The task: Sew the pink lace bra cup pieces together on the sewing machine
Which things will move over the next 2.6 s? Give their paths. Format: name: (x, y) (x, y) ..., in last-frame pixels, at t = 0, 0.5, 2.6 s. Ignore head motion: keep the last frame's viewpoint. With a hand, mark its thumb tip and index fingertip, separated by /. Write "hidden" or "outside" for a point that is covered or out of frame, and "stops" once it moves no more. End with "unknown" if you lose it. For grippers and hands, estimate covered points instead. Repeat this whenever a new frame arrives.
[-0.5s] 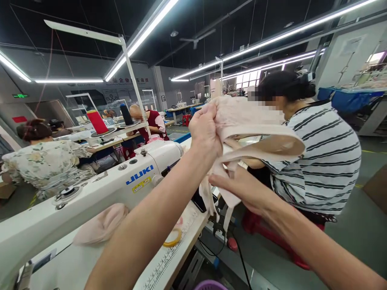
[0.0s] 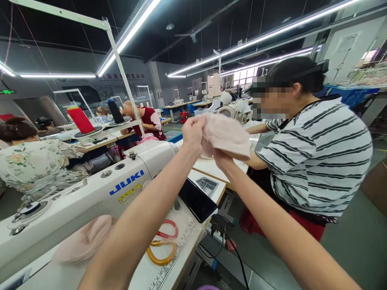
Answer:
pink lace bra with straps: (224, 135) (214, 176) hidden
left hand: (203, 118)/(204, 116) (200, 156)/(199, 158) unknown

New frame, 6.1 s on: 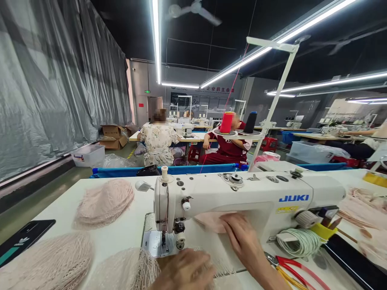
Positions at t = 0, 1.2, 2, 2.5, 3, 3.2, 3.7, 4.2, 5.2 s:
pink lace cup piece: (126, 271) (126, 271) outside (123, 276) stops
sheer pink mesh lining piece: hidden outside outside (114, 276) stops
sheer pink mesh lining piece: hidden hidden hidden hidden (210, 221) (210, 220) (211, 221) (212, 222) (239, 248)
right hand: (228, 225)/(222, 224) outside outside (207, 222)/(207, 219) (210, 222)/(213, 225) (217, 224)/(217, 229) (219, 223)/(219, 229) (219, 222)/(220, 231) (264, 240)/(266, 255)

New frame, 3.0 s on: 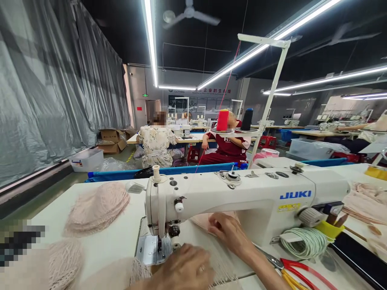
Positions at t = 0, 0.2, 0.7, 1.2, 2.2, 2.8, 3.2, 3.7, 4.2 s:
sheer pink mesh lining piece: (209, 222) (208, 221) (209, 222) (210, 223) (239, 250) outside hidden hidden hidden
right hand: (208, 224)/(212, 226) (216, 224)/(216, 230) (217, 224)/(218, 230) (218, 223)/(219, 232) (264, 240)/(267, 256) outside unknown

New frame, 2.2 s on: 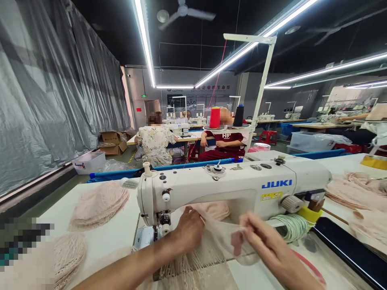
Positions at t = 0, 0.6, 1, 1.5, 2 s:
sheer pink mesh lining piece: (223, 235) outside outside hidden outside
left hand: (198, 232)/(212, 224) (190, 287)/outside outside outside outside
right hand: (240, 223)/(243, 237) outside outside outside outside

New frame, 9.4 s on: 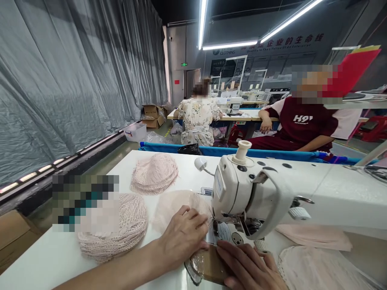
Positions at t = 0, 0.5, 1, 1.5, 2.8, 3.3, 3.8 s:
pink lace cup piece: (180, 213) (188, 247) (189, 241) (189, 240) (188, 238) (191, 226) (189, 224)
sheer pink mesh lining piece: (174, 212) (180, 244) (181, 238) (182, 238) (181, 236) (184, 223) (183, 223)
left hand: (212, 249)/(206, 234) outside/(214, 258) outside/(213, 263) (227, 285)/(212, 278) outside/(221, 263) (227, 271)/(220, 240) (233, 283)/(212, 260)

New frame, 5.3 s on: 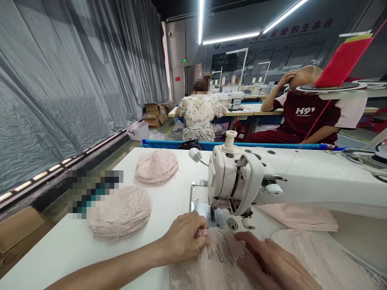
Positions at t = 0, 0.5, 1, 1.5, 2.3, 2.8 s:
pink lace cup piece: (212, 259) (202, 257) (208, 250) (206, 230) (210, 222) (208, 217)
sheer pink mesh lining piece: (206, 263) (197, 261) (205, 253) (205, 232) (204, 220) (203, 215)
left hand: (207, 241)/(204, 236) (203, 226)/(208, 224) (209, 237)/(209, 240) (203, 210)/(206, 219) (217, 233)/(218, 239) (219, 236)/(222, 243)
right hand: (246, 249)/(237, 236) (227, 263)/(216, 249) (217, 261)/(214, 237) (223, 253)/(217, 224) (239, 238)/(227, 243) (236, 247)/(228, 254)

